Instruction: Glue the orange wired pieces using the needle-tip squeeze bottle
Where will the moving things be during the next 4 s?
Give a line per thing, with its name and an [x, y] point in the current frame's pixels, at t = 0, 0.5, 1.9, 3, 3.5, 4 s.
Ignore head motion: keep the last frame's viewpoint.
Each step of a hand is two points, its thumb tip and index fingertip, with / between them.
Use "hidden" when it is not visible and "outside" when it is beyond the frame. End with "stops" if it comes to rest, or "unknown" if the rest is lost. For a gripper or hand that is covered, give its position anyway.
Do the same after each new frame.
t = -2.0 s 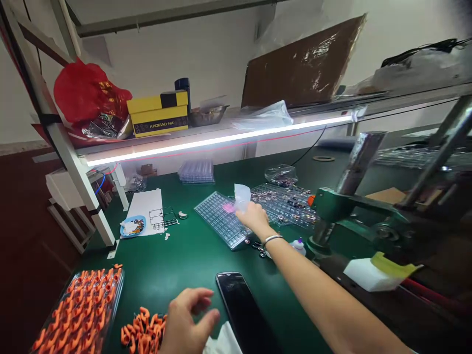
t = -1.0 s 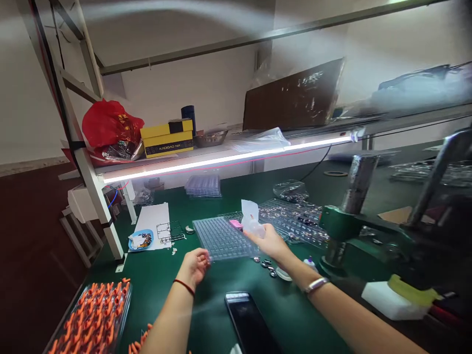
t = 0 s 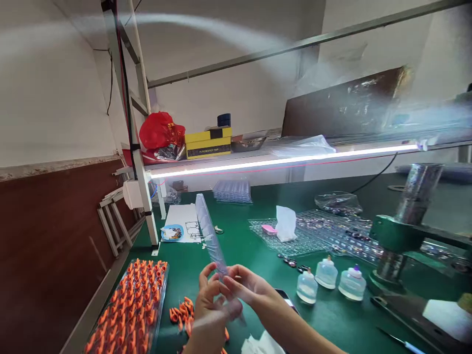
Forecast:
clear plastic grid tray: [213, 248] [220, 250] [237, 211] [138, 308] [134, 306] [118, 275]
needle-tip squeeze bottle: [307, 286] [307, 286] [307, 286] [307, 286] [293, 298] [277, 313]
left hand: [244, 299]/[233, 304] [239, 299]/[226, 305] [211, 227]/[219, 229] [118, 283]/[119, 285] [123, 279]/[123, 281] [117, 282]/[114, 276]
right hand: [223, 274]/[226, 283] [228, 275]/[228, 287] [238, 237]/[239, 242] [284, 264]/[292, 264] unknown

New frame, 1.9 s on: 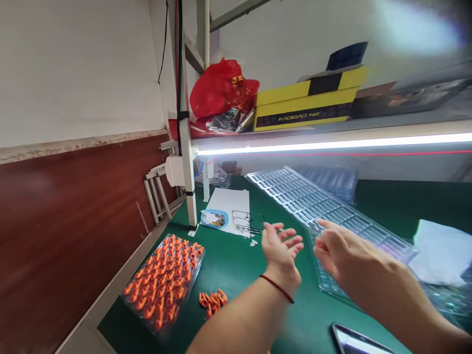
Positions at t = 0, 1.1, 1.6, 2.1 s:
clear plastic grid tray: [324, 208] [168, 271] [165, 268] [154, 239]
left hand: [267, 219]/[280, 224] [153, 246]/[153, 247] [157, 244]/[157, 245] [152, 244]/[150, 238]
right hand: [315, 244]/[314, 251] [398, 303]/[420, 309] unknown

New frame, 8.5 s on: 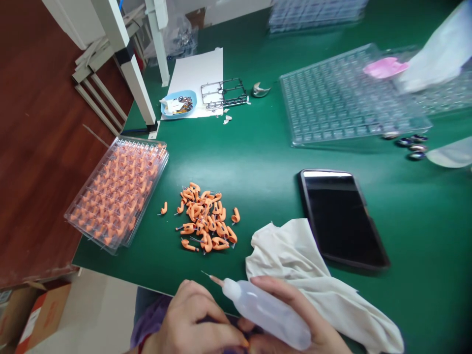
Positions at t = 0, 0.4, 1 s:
orange wired piece: [244, 344] outside [239, 319]
left hand: [244, 343]/[250, 341] outside [238, 318]/[239, 320]

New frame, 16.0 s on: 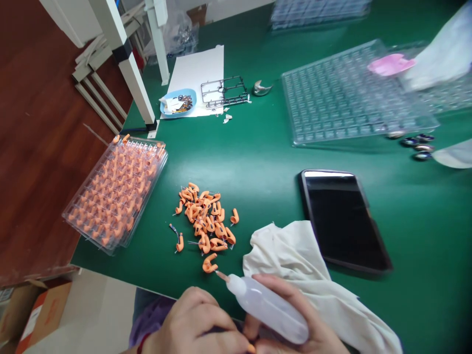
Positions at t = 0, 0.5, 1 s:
orange wired piece: [251, 348] outside [237, 304]
left hand: [240, 350]/[247, 342] outside [229, 304]/[236, 305]

